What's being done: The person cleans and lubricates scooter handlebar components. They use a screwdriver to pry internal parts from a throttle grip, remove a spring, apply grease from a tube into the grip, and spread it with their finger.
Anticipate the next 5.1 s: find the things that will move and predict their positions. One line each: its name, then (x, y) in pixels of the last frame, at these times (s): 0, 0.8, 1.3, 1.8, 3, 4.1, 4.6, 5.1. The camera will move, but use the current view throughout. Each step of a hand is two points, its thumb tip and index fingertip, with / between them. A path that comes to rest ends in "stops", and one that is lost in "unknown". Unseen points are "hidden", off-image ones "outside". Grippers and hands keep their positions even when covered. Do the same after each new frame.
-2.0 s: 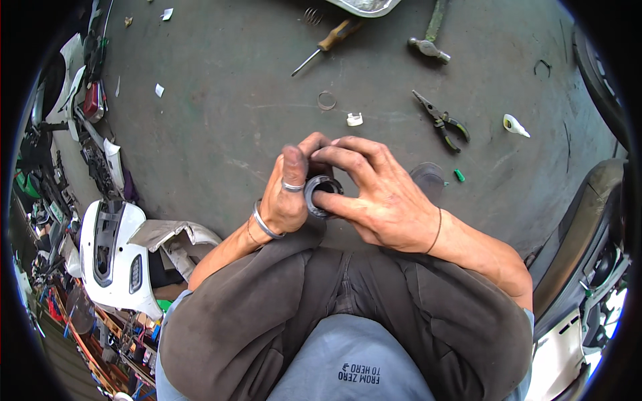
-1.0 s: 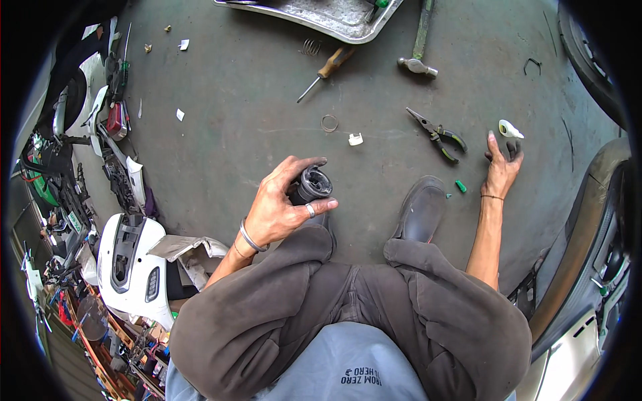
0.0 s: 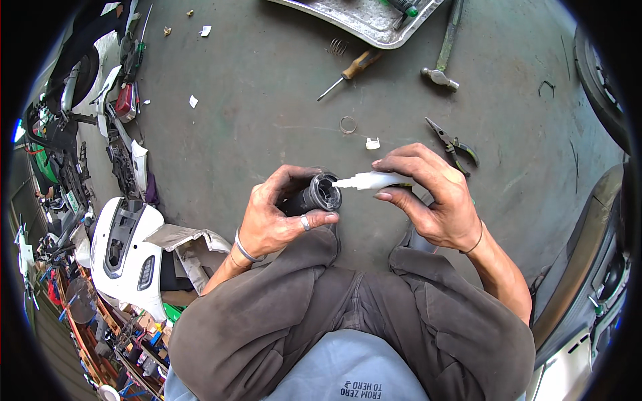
black throttle grip: (313, 196) (313, 197) (313, 198) (313, 192) (325, 207) (322, 215) (321, 220) (317, 213)
small white squeeze tube with nozzle: (373, 180) (360, 192) (357, 194) (375, 182) (365, 201) (361, 211) (358, 219) (387, 201)
left hand: (334, 219)/(317, 174) (330, 221)/(314, 178) (332, 222)/(318, 180) (315, 212)/(320, 179) (322, 220)/(316, 192) (329, 235)/(323, 200) (331, 242)/(324, 206) (327, 234)/(324, 197)
right hand: (384, 197)/(383, 165) (365, 207)/(360, 178) (364, 208)/(361, 186) (382, 199)/(386, 171) (370, 214)/(366, 189) (383, 222)/(380, 211) (381, 229)/(370, 211) (389, 219)/(384, 191)

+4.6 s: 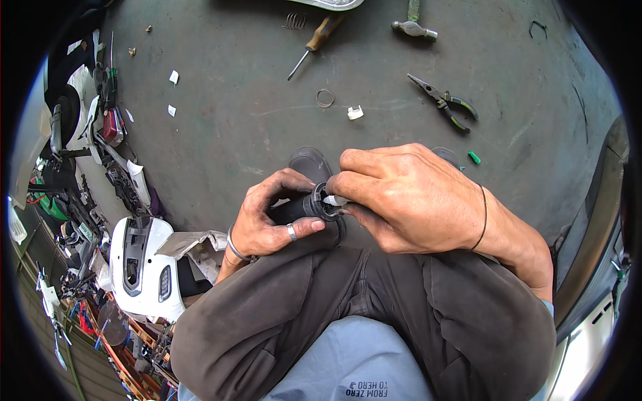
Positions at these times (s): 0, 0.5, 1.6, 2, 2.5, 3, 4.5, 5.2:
black throttle grip: (307, 206) (303, 198) (299, 198) (301, 198) (298, 193) (286, 191) (279, 177) (291, 160)
small white squeeze tube with nozzle: (339, 200) (361, 177) (335, 192) (333, 196) (370, 142) (338, 186) (480, 63) (500, 82)
left hand: (320, 228)/(308, 189) (318, 218)/(307, 180) (316, 219)/(301, 178) (318, 220)/(305, 180) (315, 213)/(300, 175) (298, 190)/(281, 171) (308, 184)/(275, 160) (303, 157)/(302, 139)
right hand: (368, 207)/(351, 190) (371, 196)/(357, 165) (361, 199)/(355, 189) (362, 206)/(352, 192) (381, 164)/(378, 129) (352, 199)/(344, 176) (465, 75)/(466, 54) (493, 84)/(511, 77)

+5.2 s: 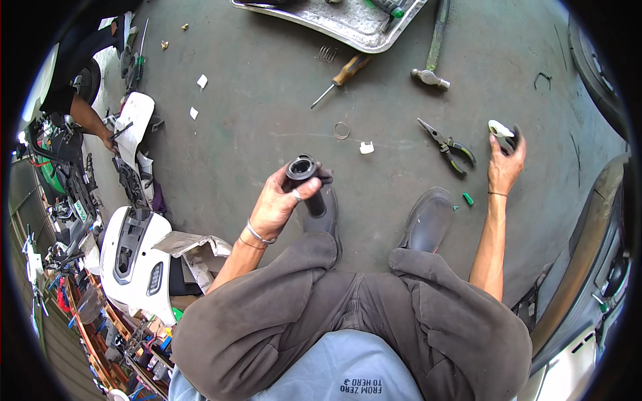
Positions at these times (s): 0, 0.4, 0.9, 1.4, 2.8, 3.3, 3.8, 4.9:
black throttle grip: (306, 182) (326, 182) (354, 177) (596, 148) (556, 143) (550, 139) (570, 155) (338, 219)
left hand: (318, 181)/(317, 165) (349, 202)/(339, 167) (352, 182)/(354, 143) (350, 195)/(350, 182) (334, 190)/(333, 180) (339, 191)/(337, 177) (343, 186)/(341, 170) (346, 241)/(351, 201)
right hand: (494, 133)/(512, 126) (437, 163)/(445, 154) (364, 205)/(351, 182) (594, 154)/(606, 156) (561, 137)/(574, 140) (551, 131)/(567, 131) (583, 169)/(581, 167) (358, 198)/(353, 197)

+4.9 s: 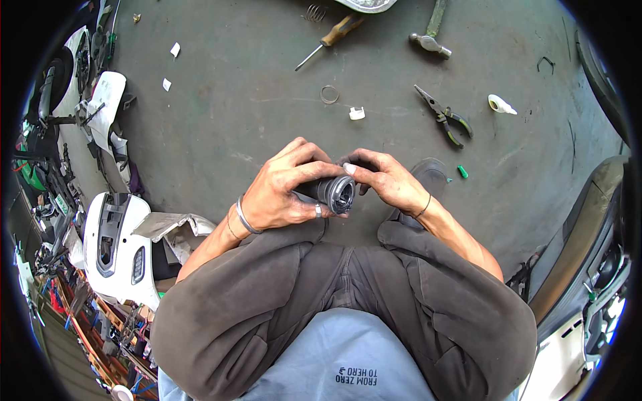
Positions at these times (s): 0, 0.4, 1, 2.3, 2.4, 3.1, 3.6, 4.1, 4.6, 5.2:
black throttle grip: (327, 191) (312, 190) (311, 181) (291, 163) (291, 163) (292, 165) (292, 165) (287, 158) (281, 165) (304, 191)
left hand: (336, 216)/(342, 172) (322, 218)/(322, 178) (324, 205)/(325, 168) (331, 167)/(290, 142) (332, 166)/(292, 142) (321, 165)/(291, 143) (323, 166)/(294, 145) (315, 162)/(293, 148) (315, 163)/(292, 149) (340, 210)/(316, 188)
right hand: (348, 167)/(342, 167) (345, 163)/(342, 163) (353, 153)/(348, 147) (357, 169)/(335, 141) (356, 171)/(332, 144) (348, 211)/(302, 204) (337, 218)/(301, 183) (476, 155)/(492, 127) (526, 180)/(518, 172) (418, 164)/(407, 141)

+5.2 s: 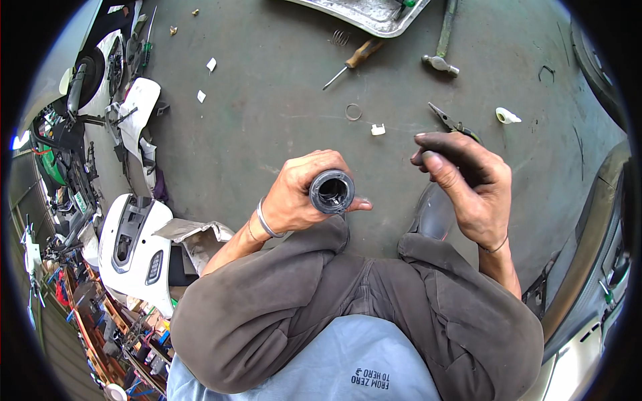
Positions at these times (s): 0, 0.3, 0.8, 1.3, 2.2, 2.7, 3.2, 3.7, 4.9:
black throttle grip: (331, 191) (332, 196) (330, 187) (330, 193) (345, 186) (274, 113) (278, 104) (277, 159) (304, 204)
left hand: (363, 211)/(342, 188) (361, 204)/(341, 185) (362, 207)/(332, 197) (363, 224)/(335, 202) (362, 200)/(347, 178) (296, 125)/(273, 104) (300, 130)/(277, 95) (301, 173)/(278, 154) (311, 232)/(316, 201)
right hand: (431, 159)/(421, 141) (416, 169)/(409, 154) (402, 180)/(397, 159) (402, 183)/(397, 164) (399, 176)/(406, 162) (408, 142)/(417, 125) (346, 165)/(335, 148) (336, 225)/(335, 202) (349, 253)/(341, 239)

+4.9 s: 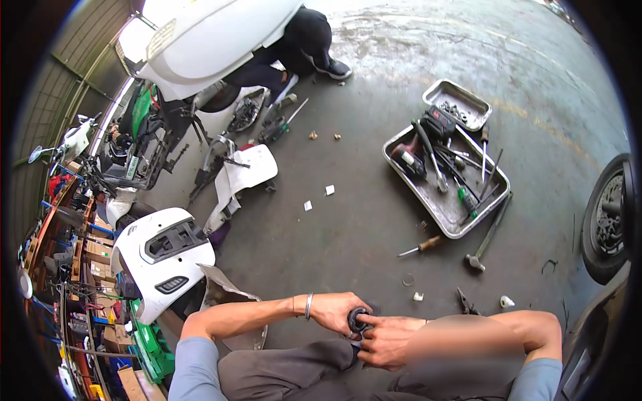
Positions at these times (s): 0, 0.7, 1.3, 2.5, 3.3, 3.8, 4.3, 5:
black throttle grip: (357, 321) (364, 312) (352, 282) (367, 301) (349, 276) (356, 295) (338, 336) (338, 347)
left hand: (353, 340)/(364, 323) (359, 328)/(374, 304) (369, 299)/(352, 284) (355, 312)/(375, 292) (369, 288)/(352, 262) (354, 303)/(368, 279) (330, 349)/(345, 339) (323, 356)/(346, 356)
right hand: (375, 361)/(374, 350) (362, 370)/(372, 354) (439, 241)/(415, 267) (384, 349)/(385, 339) (453, 240)/(427, 276) (447, 255)/(422, 288) (394, 376)/(410, 361) (377, 387)/(377, 373)

